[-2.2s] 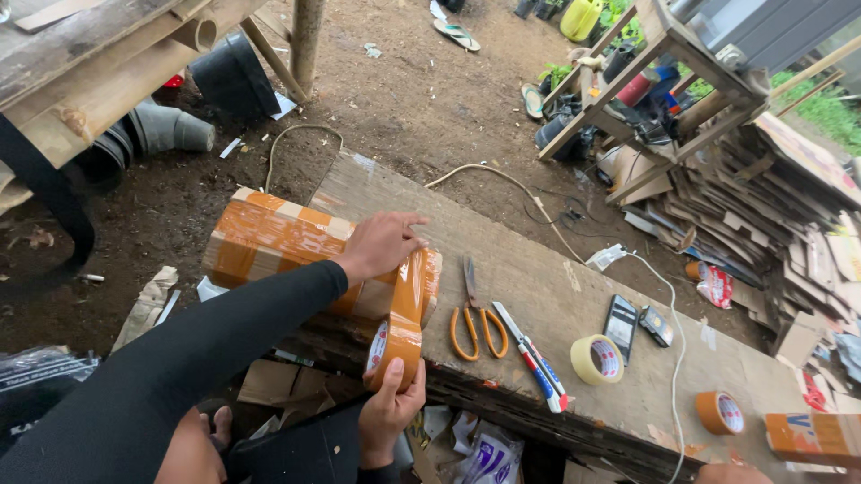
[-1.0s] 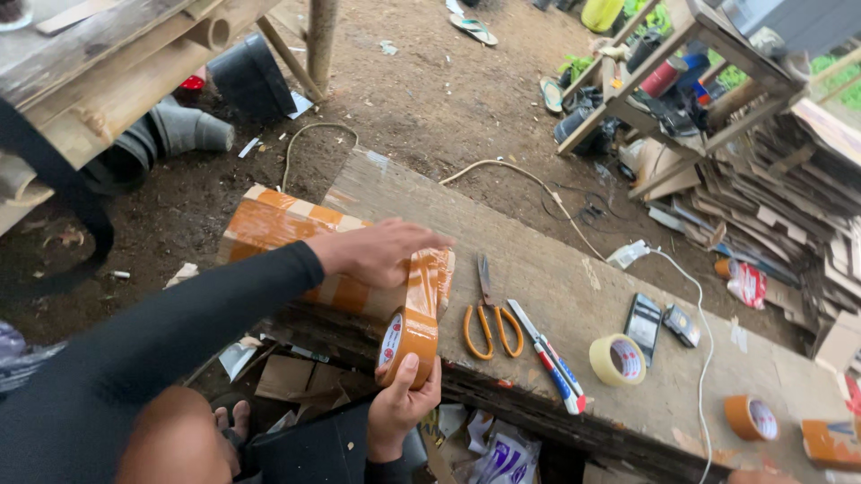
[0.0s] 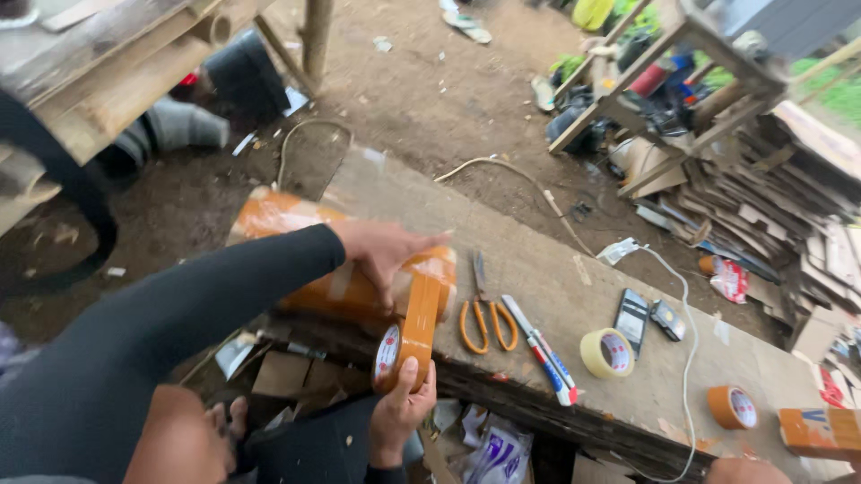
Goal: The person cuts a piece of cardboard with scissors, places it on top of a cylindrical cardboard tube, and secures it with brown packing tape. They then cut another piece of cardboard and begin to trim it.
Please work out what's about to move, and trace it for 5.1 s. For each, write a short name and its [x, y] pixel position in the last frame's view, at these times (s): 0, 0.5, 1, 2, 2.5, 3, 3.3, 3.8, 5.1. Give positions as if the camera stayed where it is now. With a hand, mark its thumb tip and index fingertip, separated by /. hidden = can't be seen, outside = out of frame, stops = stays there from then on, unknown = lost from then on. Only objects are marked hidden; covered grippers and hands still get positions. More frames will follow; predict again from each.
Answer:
taped cardboard tube: [343, 266] [356, 243] [344, 223] [359, 248] [346, 248] [347, 225] [347, 226] [351, 275] [350, 209]
brown packing tape roll: [402, 358] [431, 275] [460, 220] [423, 322] [438, 279] [425, 296] [414, 314] [421, 332] [424, 298]
left hand: [380, 308]/[447, 232] [411, 251]/[450, 232] [395, 284]/[420, 200] [395, 282]/[392, 232] [388, 320]/[417, 233] [399, 286]/[421, 204] [402, 277]/[420, 204] [401, 296]/[443, 247] [396, 283]/[419, 196]
right hand: [415, 358]/[401, 356] [435, 295]/[434, 279] [490, 202]/[467, 206] [446, 312]/[430, 304] [461, 275]/[446, 262] [456, 274]/[428, 277] [439, 298]/[418, 300] [448, 317]/[428, 314] [450, 281]/[425, 285]

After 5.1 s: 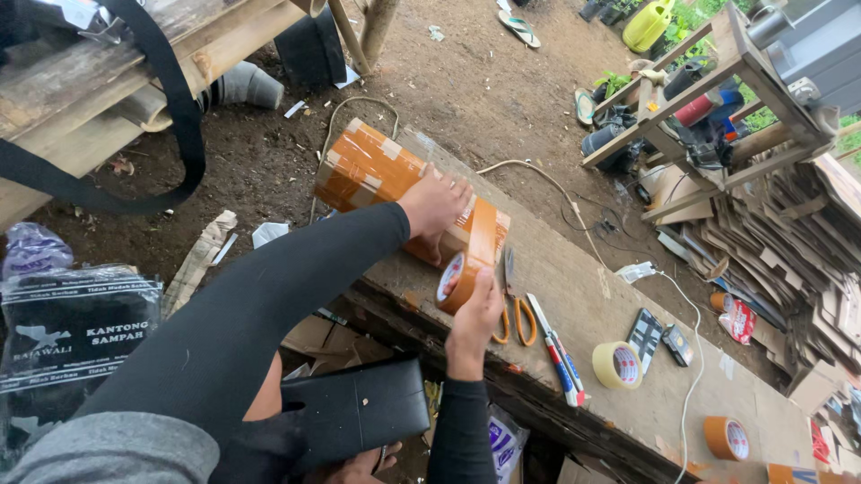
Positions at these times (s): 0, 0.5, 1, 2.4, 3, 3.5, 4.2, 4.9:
taped cardboard tube: [404, 188] [401, 236] [406, 211] stops
brown packing tape roll: [461, 284] [466, 302] [492, 233] [432, 304] [436, 299] [436, 307] [435, 310] [429, 316]
red and blue utility knife: [557, 351] [557, 351] [557, 351] [557, 351] [572, 296] [611, 321] [575, 307] [563, 329]
left hand: [431, 266]/[467, 186] [439, 269]/[436, 226] [423, 280]/[466, 200] [438, 291]/[478, 255] [433, 328]/[454, 286] [447, 324]/[455, 270] [449, 317]/[460, 288] [439, 327]/[453, 293]
right hand: [490, 271]/[464, 271] [489, 298]/[470, 290] [528, 223]/[503, 223] [483, 311]/[464, 308] [571, 311]/[572, 289] [539, 292]/[506, 270] [570, 316]/[573, 294] [465, 249]/[480, 214]

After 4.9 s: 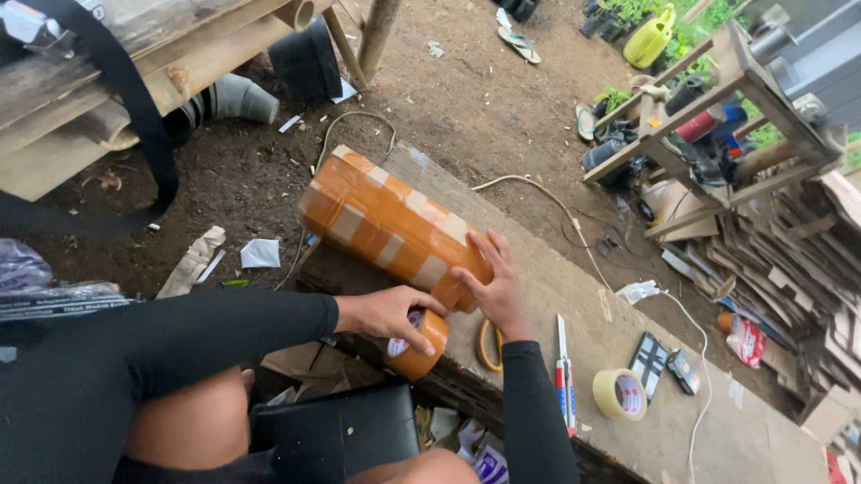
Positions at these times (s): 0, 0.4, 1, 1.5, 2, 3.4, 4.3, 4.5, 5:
taped cardboard tube: [397, 230] [397, 229] [390, 225] [389, 231] [397, 215] [409, 308] [474, 273] [493, 274] [494, 258]
brown packing tape roll: [417, 342] [411, 349] [356, 396] [329, 392] [298, 388] [302, 405] [316, 317] [319, 299] [341, 276]
left hand: [427, 354]/[444, 317] [421, 359]/[439, 323] [381, 408]/[397, 383] [314, 369]/[327, 345] [338, 452]/[329, 439] [330, 478]/[342, 453] [325, 412]/[333, 395] [338, 306]/[348, 282] [396, 274]/[399, 234]
right hand: [455, 271]/[472, 234] [459, 276]/[481, 229] [445, 280]/[465, 237] [435, 306]/[462, 234] [441, 260]/[467, 194] [439, 340]/[466, 293] [442, 342]/[494, 292] [440, 339]/[493, 298] [445, 352]/[483, 315]

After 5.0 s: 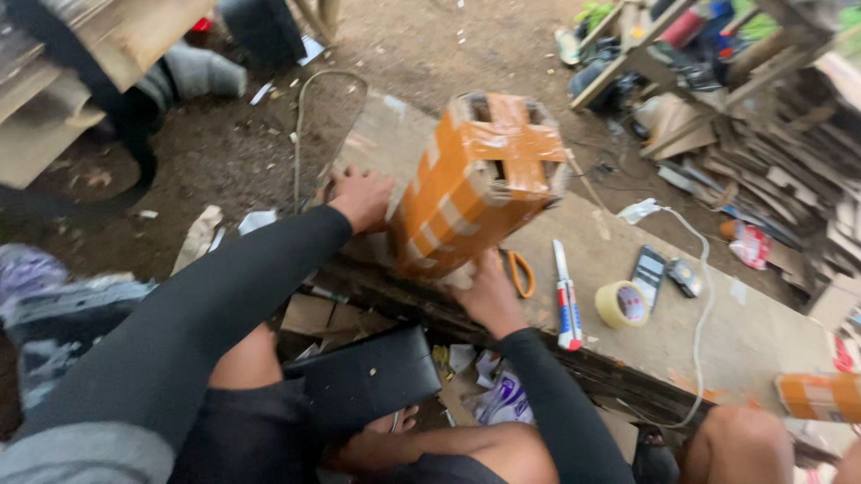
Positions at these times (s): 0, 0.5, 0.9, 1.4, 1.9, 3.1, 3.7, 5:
brown packing tape roll: [334, 230] [352, 203] [352, 203] [352, 203] [352, 203] [352, 203] hidden hidden
orange-handled scissors: [519, 272] [519, 272] [519, 272] [519, 272] [519, 272] [593, 280] [513, 319] [480, 306]
cardboard piece with red numbers: hidden hidden hidden hidden [360, 322] [464, 280] [380, 158] [412, 215]
left hand: [390, 223]/[387, 184] [328, 265]/[307, 242] [321, 292]/[322, 250] [311, 285]/[300, 248] [351, 289]/[364, 266] [397, 293]/[423, 261] [353, 193]/[377, 169] [373, 244]/[392, 214]
right hand: [446, 287]/[478, 248] [375, 377]/[368, 326] [368, 343]/[366, 335] [334, 327]/[335, 316] [387, 310]/[384, 291] [553, 293]/[559, 275] [533, 369]/[493, 330] [474, 344]/[482, 347]

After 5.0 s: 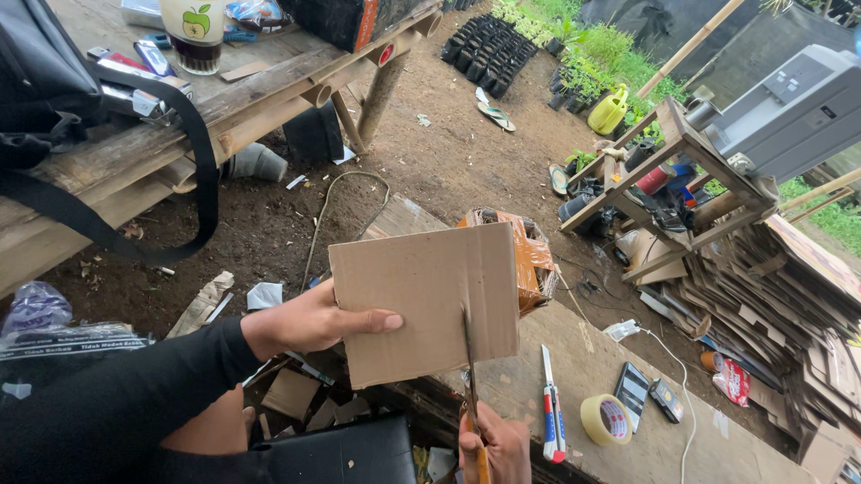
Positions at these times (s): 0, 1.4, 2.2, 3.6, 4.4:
orange-handled scissors: [472, 397] [485, 407] [498, 408] [480, 392] [457, 398]
cardboard piece with red numbers: [425, 304] [444, 327] [427, 234] [440, 295] [412, 324]
left hand: [390, 323]/[407, 300] [351, 290]/[411, 342] [378, 276]/[392, 265] [393, 328]/[408, 315] [373, 360]/[396, 333]
right hand: [464, 433]/[469, 443] [480, 445]/[478, 443] [489, 431]/[489, 385] [471, 428]/[475, 430] [462, 434]/[441, 436]

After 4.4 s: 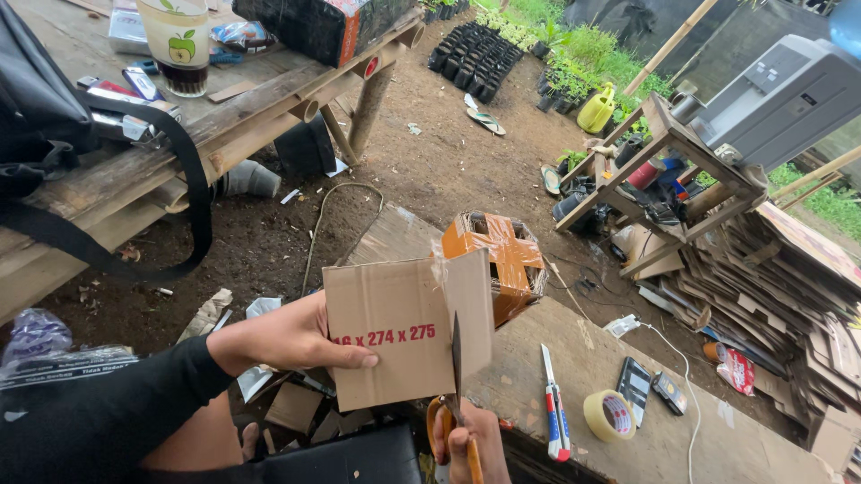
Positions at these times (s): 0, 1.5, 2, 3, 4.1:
orange-handled scissors: [456, 401] [452, 422] [493, 401] [487, 405] [462, 396]
cardboard piece with red numbers: [406, 329] [319, 360] [337, 389] [385, 273] [403, 315]
left hand: [369, 367]/[392, 339] [311, 367]/[327, 365] [324, 399]/[334, 388] [366, 290]/[388, 270] [380, 321]/[404, 295]
right hand: [462, 435]/[443, 439] [416, 433]/[440, 427] [458, 421]/[475, 414] [483, 435]/[458, 413] [450, 429]/[456, 433]

